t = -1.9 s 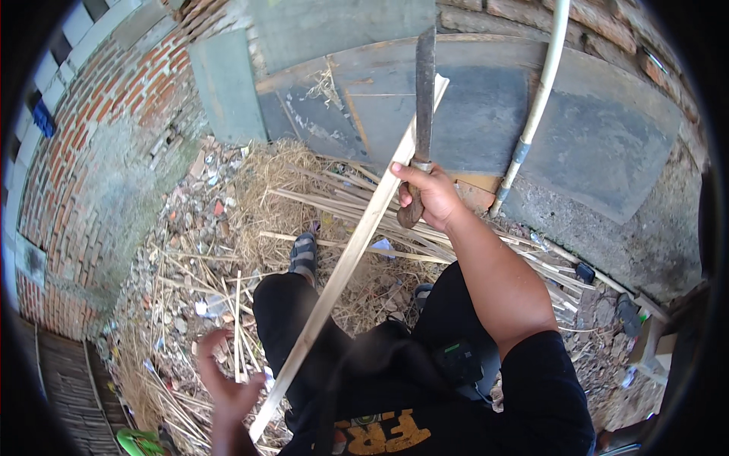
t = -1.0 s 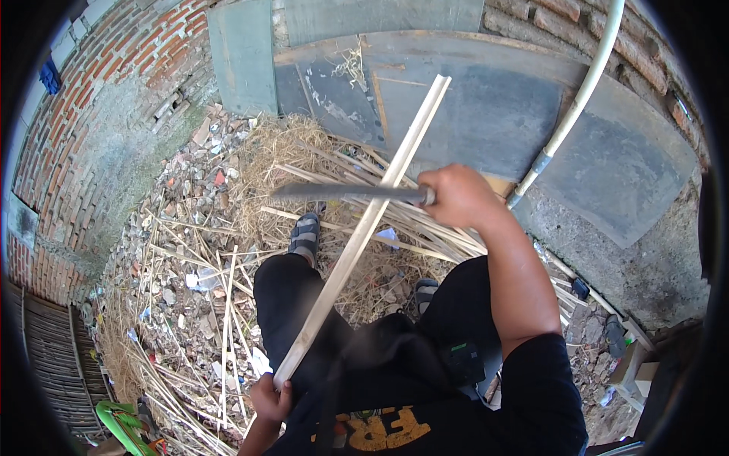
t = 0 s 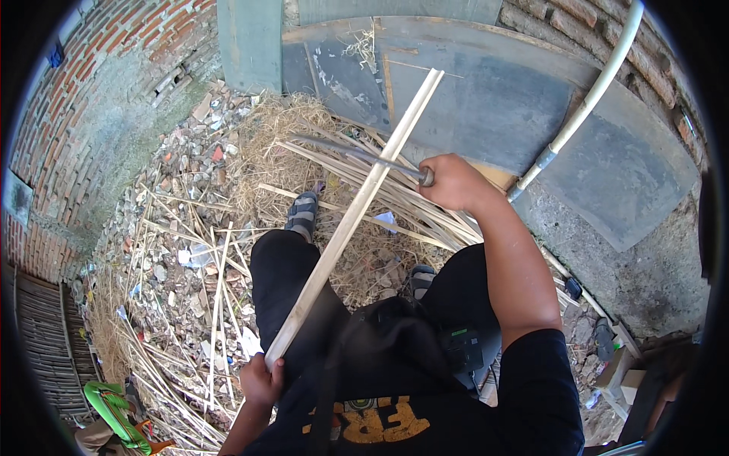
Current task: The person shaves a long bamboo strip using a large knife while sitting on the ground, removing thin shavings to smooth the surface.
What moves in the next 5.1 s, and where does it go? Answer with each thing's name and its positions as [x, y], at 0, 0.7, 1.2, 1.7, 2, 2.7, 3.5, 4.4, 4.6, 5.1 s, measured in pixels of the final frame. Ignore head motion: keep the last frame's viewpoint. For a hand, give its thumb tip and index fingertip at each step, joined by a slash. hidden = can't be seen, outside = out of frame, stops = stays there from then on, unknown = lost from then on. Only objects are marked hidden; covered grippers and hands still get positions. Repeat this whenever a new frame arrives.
large knife: [370, 158] [363, 181] [357, 178] [354, 187] [369, 161] [351, 202] [426, 93] [367, 193] [388, 148] [383, 154]
right hand: [424, 190]/[424, 183] [421, 207]/[416, 197] [417, 206]/[412, 194] [414, 205]/[412, 197] [427, 191]/[421, 183] [416, 207]/[412, 200] [450, 155]/[453, 144] [431, 202]/[430, 191] [438, 188]/[444, 177] [429, 186]/[434, 176]

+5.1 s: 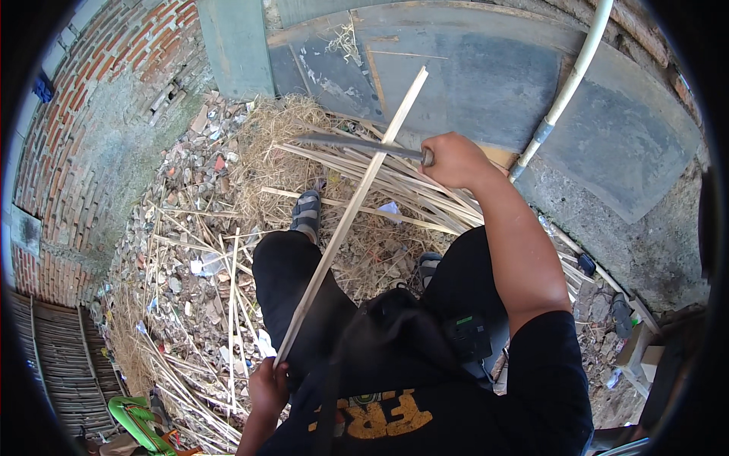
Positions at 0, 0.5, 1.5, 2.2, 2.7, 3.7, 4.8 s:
long bamboo strip: [342, 230] [344, 230] [352, 245] [341, 230] [352, 233] [345, 233] [346, 237]
large knife: [374, 146] [381, 121] [360, 178] [348, 159] [387, 119] [357, 166] [365, 150]
right hand: [423, 173]/[427, 162] [425, 163]/[430, 150] [412, 187]/[416, 176] [402, 184]/[412, 176] [432, 156]/[435, 148] [414, 188]/[414, 177] [423, 172]/[423, 163]

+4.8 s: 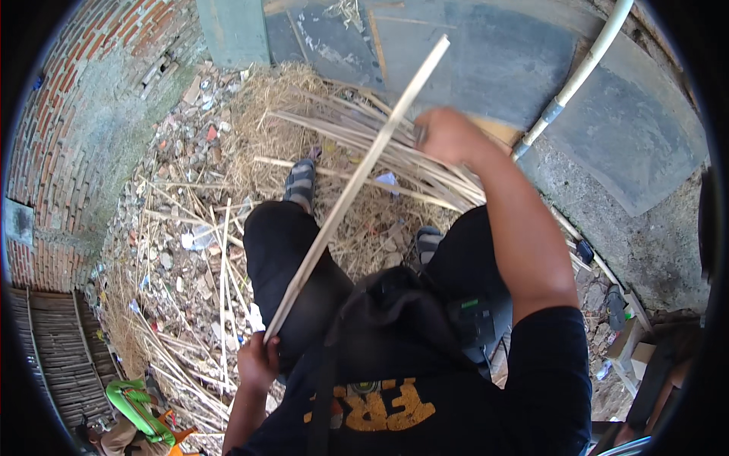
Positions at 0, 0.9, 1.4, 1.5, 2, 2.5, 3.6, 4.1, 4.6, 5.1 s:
long bamboo strip: [341, 209] [349, 203] [355, 206] [357, 200] [351, 196] [344, 202] [335, 195] [334, 197] [346, 204] [341, 198]
large knife: [364, 116] [345, 144] [342, 164] [351, 139] [358, 114] [362, 102] [359, 113] [354, 125] [352, 149] [348, 129]
left hand: [275, 337]/[268, 340] [275, 340]/[269, 340] [277, 342]/[271, 338] [278, 341]/[271, 337] [279, 339]/[271, 338] [281, 339]/[271, 338] [277, 340]/[269, 339] [278, 345]/[271, 345] [289, 344]/[272, 350] [282, 340]/[273, 349]
right hand: [426, 142]/[426, 133] [415, 155]/[421, 146] [418, 164]/[413, 156] [421, 155]/[419, 149] [425, 140]/[427, 133] [424, 140]/[420, 132] [429, 144]/[425, 135] [427, 146]/[426, 137] [423, 162]/[422, 152] [411, 157]/[412, 149]

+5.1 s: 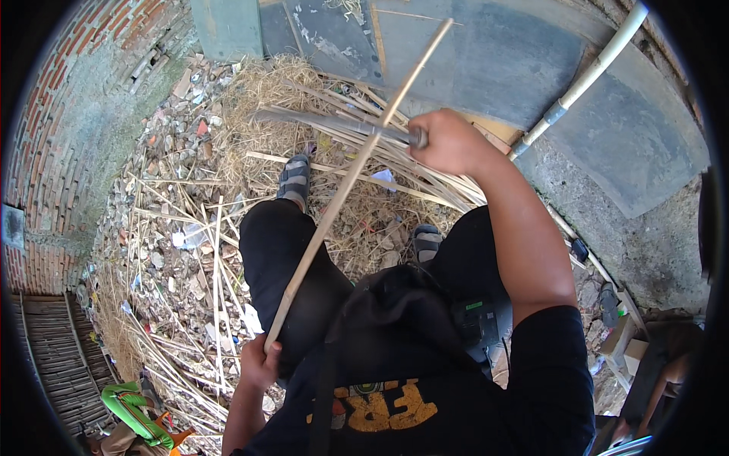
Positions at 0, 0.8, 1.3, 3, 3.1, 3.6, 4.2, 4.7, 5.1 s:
long bamboo strip: [341, 197] [337, 194] [328, 199] [328, 193] [329, 192] [324, 192] [327, 196] [327, 209] [317, 204]
large knife: [353, 127] [349, 129] [361, 111] [360, 111] [364, 108] [365, 87] [381, 83] [371, 118] [361, 133]
left hand: [282, 344]/[272, 353] [272, 339]/[271, 354] [265, 334]/[275, 356] [273, 335]/[271, 349] [272, 336]/[271, 349] [271, 339]/[271, 351] [274, 345]/[268, 356] [263, 360]/[263, 367] [264, 353]/[264, 358]
right hand: [417, 158]/[418, 149] [412, 162]/[409, 153] [415, 154]/[410, 140] [418, 168]/[410, 157] [419, 159]/[409, 148] [426, 127]/[428, 118] [436, 125]/[430, 115] [442, 146]/[435, 137] [428, 153]/[428, 143]

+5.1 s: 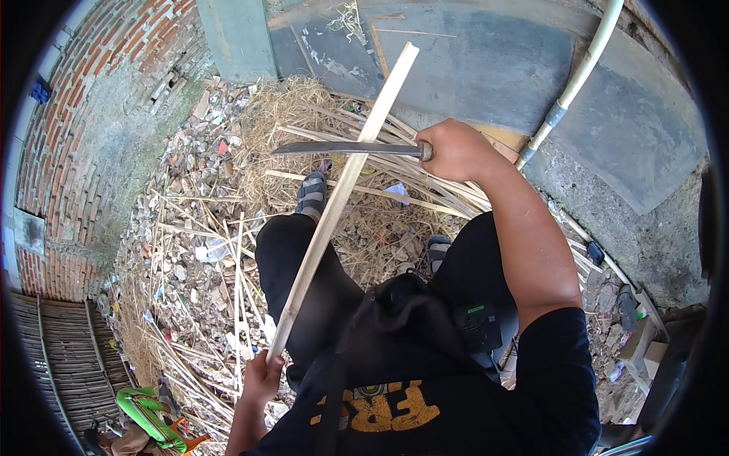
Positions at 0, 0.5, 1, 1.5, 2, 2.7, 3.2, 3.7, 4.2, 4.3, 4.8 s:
long bamboo strip: [330, 217] [339, 222] [347, 223] [338, 218] [340, 214] [347, 214] [340, 213] [351, 219] [349, 220] [352, 221] [346, 216]
large knife: [364, 148] [356, 160] [354, 169] [355, 141] [361, 137] [365, 148] [364, 124] [396, 90] [372, 127] [357, 163] [383, 114]
right hand: [428, 162]/[428, 153] [428, 174]/[420, 168] [420, 173]/[413, 163] [424, 166]/[415, 156] [429, 160]/[419, 150] [431, 163]/[423, 154] [433, 152]/[424, 143] [454, 134]/[449, 125] [434, 151]/[433, 142] [428, 164]/[428, 153] [437, 153]/[432, 142]

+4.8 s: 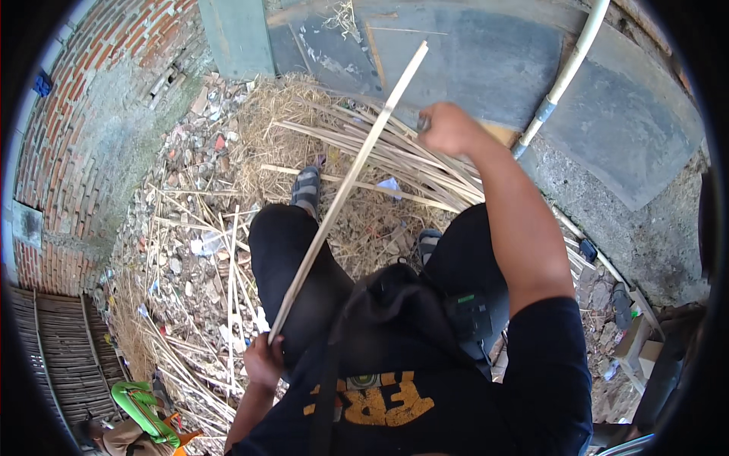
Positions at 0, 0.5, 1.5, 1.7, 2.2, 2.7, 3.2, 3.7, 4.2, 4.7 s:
long bamboo strip: [335, 209] [330, 206] [331, 209] [332, 204] [321, 202] [336, 211] [337, 216] [330, 207] stops
large knife: [370, 107] [372, 95] [379, 84] [379, 89] [342, 150] [372, 102] [373, 100] [343, 141] [351, 136] [348, 146]
right hand: [422, 144]/[418, 134] [434, 128]/[425, 119] [430, 124]/[430, 116] [423, 130]/[431, 118] [404, 155]/[405, 143] [420, 140]/[419, 130] [423, 132]/[420, 124] [406, 160]/[400, 150] [415, 149]/[411, 135] [411, 156]/[403, 142]

